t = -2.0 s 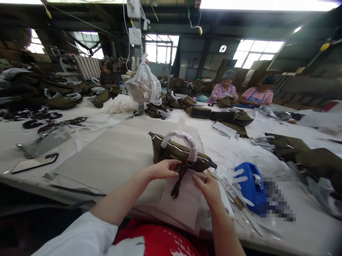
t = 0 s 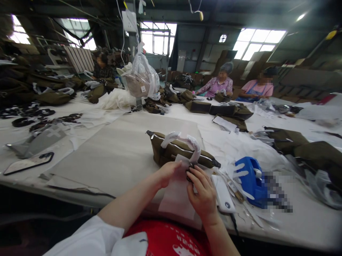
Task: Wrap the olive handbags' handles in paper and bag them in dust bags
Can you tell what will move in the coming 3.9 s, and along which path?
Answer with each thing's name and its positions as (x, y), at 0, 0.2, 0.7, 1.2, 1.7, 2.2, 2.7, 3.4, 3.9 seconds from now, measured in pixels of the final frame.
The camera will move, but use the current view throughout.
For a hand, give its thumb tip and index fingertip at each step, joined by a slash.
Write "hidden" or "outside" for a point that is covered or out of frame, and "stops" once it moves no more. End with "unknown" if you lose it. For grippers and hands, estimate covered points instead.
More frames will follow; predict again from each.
white wrapping paper sheet: (177, 191) (178, 186) (185, 187) (187, 185) (184, 194) (180, 189) (176, 189) (190, 172) (177, 196)
dark tasseled bag charm: (191, 175) (191, 177) (192, 181) (190, 182) (178, 196) (171, 193) (168, 193) (168, 199) (167, 203)
left hand: (184, 162)/(189, 165) (188, 163)/(191, 166) (193, 170)/(193, 168) (196, 172)/(194, 169) (192, 178)/(193, 170) (191, 176)/(194, 170) (190, 177)/(193, 171) (188, 177)/(187, 171) (189, 173)/(191, 183)
right hand: (192, 182)/(186, 172) (194, 186)/(193, 175) (192, 186)/(195, 179) (204, 179)/(206, 184) (190, 168)/(190, 173) (193, 167)/(196, 176) (190, 168)/(194, 178) (190, 168)/(193, 178) (192, 166)/(191, 179)

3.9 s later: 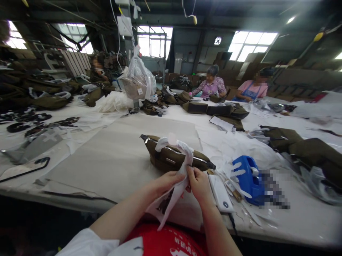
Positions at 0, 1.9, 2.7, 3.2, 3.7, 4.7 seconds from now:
white wrapping paper sheet: (174, 197) (175, 189) (173, 191) (170, 192) (180, 176) (172, 173)
left hand: (185, 173)/(188, 183) (188, 173)/(186, 178) (187, 172)/(185, 177) (182, 167)/(190, 185) (174, 182)/(175, 178) (159, 178)/(160, 169)

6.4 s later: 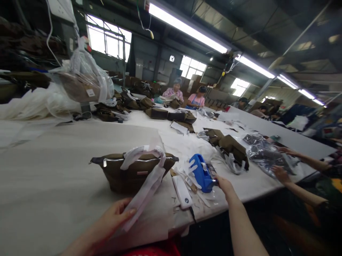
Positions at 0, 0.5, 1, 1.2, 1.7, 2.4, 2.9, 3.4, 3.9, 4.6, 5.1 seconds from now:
white wrapping paper sheet: (145, 193) (146, 193) (143, 187) (145, 187) (145, 185) (146, 188) (150, 191) stops
brown hang tag: hidden hidden hidden hidden hidden hidden hidden (194, 180) (178, 191) (123, 228) (122, 228)
left hand: (137, 208)/(142, 202) (137, 208)/(141, 202) (137, 208)/(139, 202) (136, 209)/(140, 202) (140, 199)/(138, 201) (139, 197)/(143, 200) (132, 199)/(133, 194) (133, 200)/(135, 197) (153, 216)/(154, 196) (122, 211)/(124, 207) (121, 230)/(123, 213)

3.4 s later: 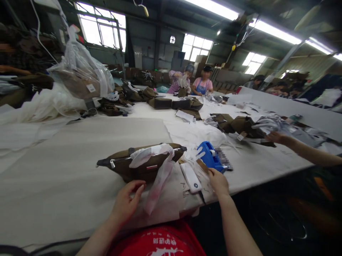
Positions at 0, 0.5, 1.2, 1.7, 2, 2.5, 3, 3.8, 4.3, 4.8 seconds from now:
olive handbag: (142, 163) (142, 163) (142, 163) (142, 163) (142, 163) (142, 163) (142, 163) (146, 164) (150, 162) (153, 161)
brown hang tag: (203, 166) (186, 178) (136, 212) (135, 212) (129, 218) hidden hidden (125, 178) (124, 179) (129, 179)
left hand: (142, 187)/(145, 184) (162, 202)/(162, 183) (133, 197)/(135, 194) (134, 214)/(136, 199) (125, 204)/(123, 192) (118, 200)/(126, 193) (125, 190)/(126, 188) (131, 161)/(135, 163) (136, 161)/(135, 164) (136, 162)/(135, 165)
right hand: (210, 172)/(207, 170) (192, 184)/(189, 183) (147, 210)/(147, 203) (149, 203)/(149, 202) (147, 204)/(147, 204) (139, 203)/(138, 198) (145, 183)/(141, 175) (145, 160)/(145, 161) (144, 160)/(145, 163) (145, 164)/(146, 162)

